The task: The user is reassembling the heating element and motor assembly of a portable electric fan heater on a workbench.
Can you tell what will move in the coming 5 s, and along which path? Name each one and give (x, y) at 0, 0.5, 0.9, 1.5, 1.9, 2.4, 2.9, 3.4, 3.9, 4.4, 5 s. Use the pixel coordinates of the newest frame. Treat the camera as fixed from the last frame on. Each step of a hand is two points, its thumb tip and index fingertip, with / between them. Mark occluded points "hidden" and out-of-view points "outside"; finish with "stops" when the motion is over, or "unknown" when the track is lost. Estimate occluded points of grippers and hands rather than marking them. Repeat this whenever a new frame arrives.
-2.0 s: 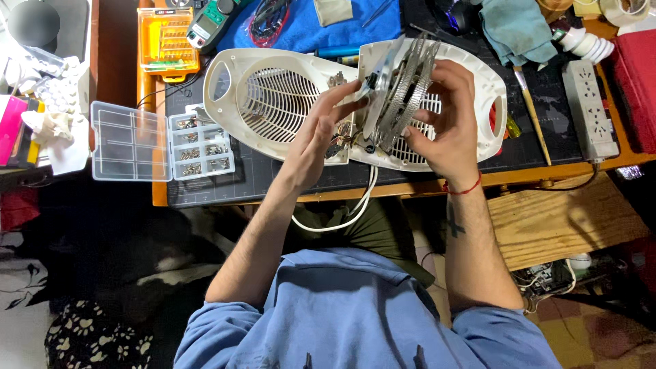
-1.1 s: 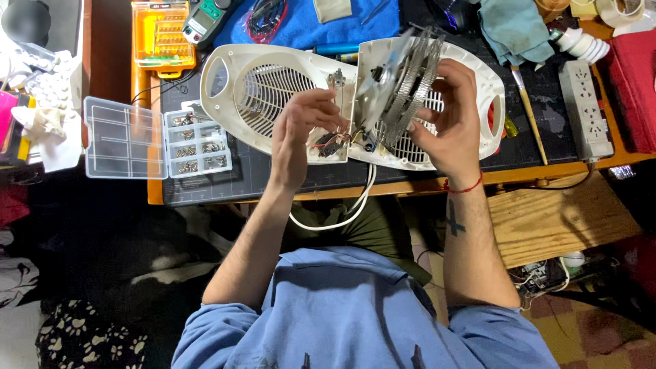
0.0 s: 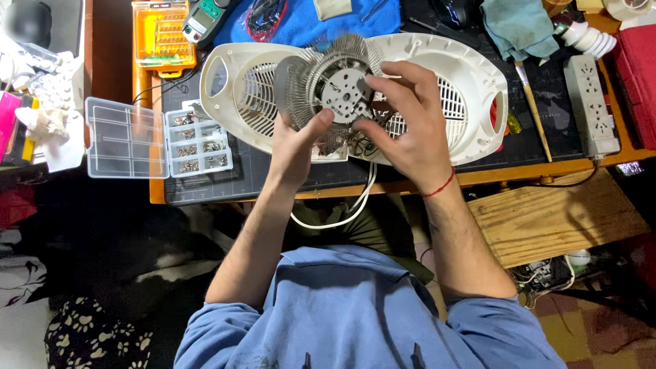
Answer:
metal heating element and fan motor assembly: (330, 90) (332, 89) (331, 92) (332, 87) (327, 86) (332, 89) (333, 89) (331, 84) (338, 86) (343, 88) (344, 92)
left hand: (329, 114)/(320, 91) (332, 116)/(322, 99) (341, 121)/(313, 72) (330, 113)/(317, 96) (319, 100)/(308, 91) (335, 103)/(315, 91) (330, 106)/(314, 100) (328, 102)/(309, 94) (338, 105)/(319, 86) (293, 92)/(319, 77) (297, 79)/(328, 83)
right hand: (352, 121)/(368, 80) (347, 100)/(351, 94) (356, 99)/(363, 100) (389, 92)/(389, 89) (374, 114)/(377, 108) (370, 109)/(376, 105) (374, 110)/(369, 104) (358, 122)/(370, 86) (363, 110)/(377, 75) (361, 123)/(379, 78) (340, 137)/(380, 81)

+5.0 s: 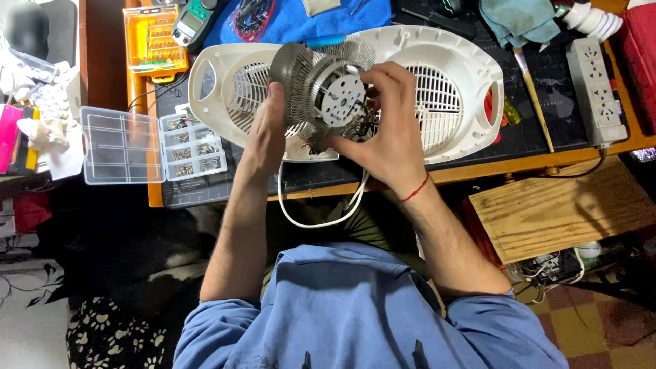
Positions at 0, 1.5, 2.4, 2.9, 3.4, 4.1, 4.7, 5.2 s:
metal heating element and fan motor assembly: (327, 91) (324, 85) (323, 85) (327, 84) (327, 81) stops
left hand: (276, 81)/(312, 83) (299, 104)/(313, 100) (300, 117)/(308, 100) (299, 122)/(296, 125) (319, 107)/(322, 90) (324, 112)/(323, 94) (334, 128)/(338, 120) (323, 120)/(324, 113)
right hand: (326, 137)/(362, 79) (332, 120)/(355, 71) (332, 116)/(359, 71) (337, 115)/(361, 71) (340, 111)/(365, 69) (337, 111)/(361, 68) stops

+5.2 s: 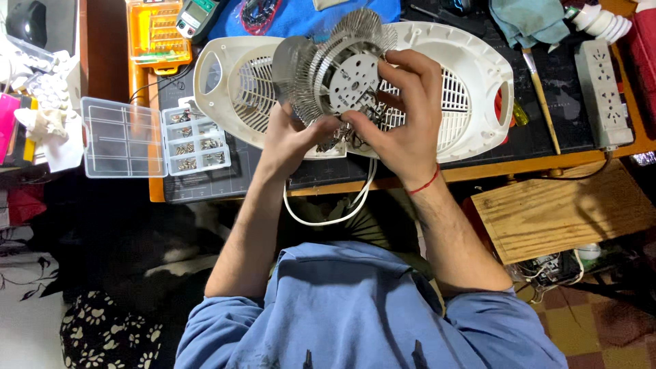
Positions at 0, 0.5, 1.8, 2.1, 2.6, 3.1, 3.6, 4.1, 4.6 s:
left hand: (334, 118)/(334, 110) (322, 110)/(325, 95) (321, 103)/(312, 88) (327, 105)/(316, 94) (323, 107)/(318, 103) (323, 106)/(312, 91) (322, 107)/(313, 102) (323, 102)/(312, 88) (324, 102)/(316, 93)
right hand: (345, 108)/(376, 67) (372, 85)/(374, 69) (367, 99)/(369, 99) (369, 98)/(371, 102) (375, 95)/(377, 92) (372, 95)/(375, 95) (370, 97)/(366, 98) stops

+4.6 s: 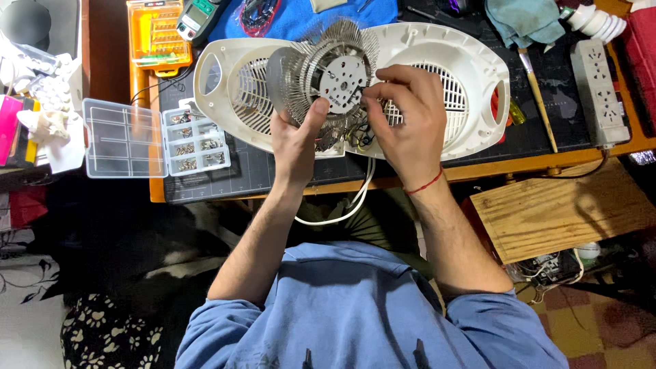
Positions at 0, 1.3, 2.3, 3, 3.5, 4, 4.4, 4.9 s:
left hand: (323, 102)/(315, 93) (320, 101)/(305, 92) (314, 110)/(301, 95) (315, 101)/(299, 87) (318, 102)/(300, 86) (319, 103)/(303, 92) (315, 102)/(308, 89) (314, 84)/(312, 89)
right hand: (369, 94)/(367, 95) (354, 104)/(359, 96) (351, 102)/(367, 88) (354, 98)/(363, 86) (353, 93)/(359, 88) (367, 85)/(369, 87) (358, 98)/(359, 88) (356, 98)/(353, 89)

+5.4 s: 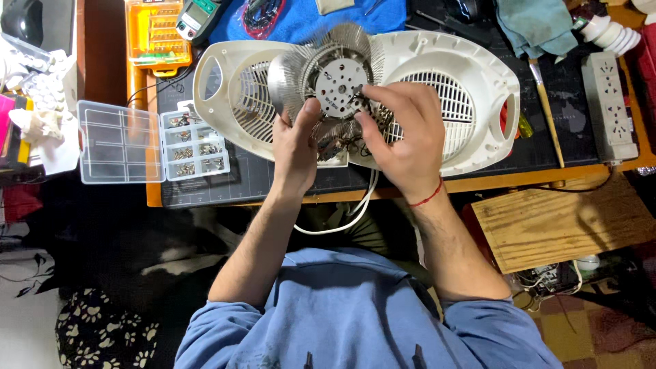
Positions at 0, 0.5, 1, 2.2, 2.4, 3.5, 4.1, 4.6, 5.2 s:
metal heating element and fan motor assembly: (329, 84) (331, 85) (330, 86) (340, 80) (338, 79) (334, 80) (338, 83) stops
left hand: (308, 104)/(308, 100) (342, 127)/(326, 110) (336, 121)/(327, 112) (363, 121)/(345, 93) (360, 112)/(345, 96) (345, 113)/(337, 95) (352, 117)/(336, 88) (351, 121)/(331, 87) (350, 121)/(337, 95)
right hand: (359, 108)/(365, 86) (348, 87)/(350, 83) (335, 101)/(346, 77) (345, 109)/(366, 72) (358, 84)/(367, 77) (359, 78)/(364, 74) (369, 84)/(370, 82) (371, 88)/(375, 77) (361, 86)/(372, 82)

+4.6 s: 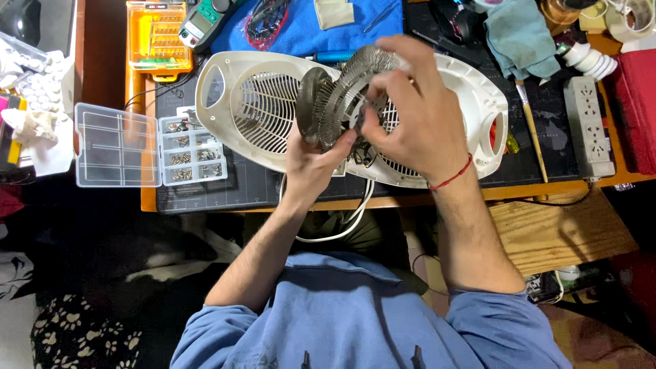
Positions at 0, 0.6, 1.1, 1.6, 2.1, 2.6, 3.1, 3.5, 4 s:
left hand: (352, 134)/(334, 101) (351, 133)/(339, 109) (350, 132)/(340, 113) (348, 133)/(334, 110) (347, 134)/(334, 112) (345, 140)/(331, 117) (345, 137)/(333, 123) (346, 134)/(337, 118) (343, 134)/(332, 117)
right hand: (373, 104)/(378, 94) (363, 101)/(374, 99) (370, 101)/(374, 100) (364, 105)/(371, 105) (363, 102)/(369, 100) (357, 114)/(365, 94) (364, 105)/(367, 105) stops

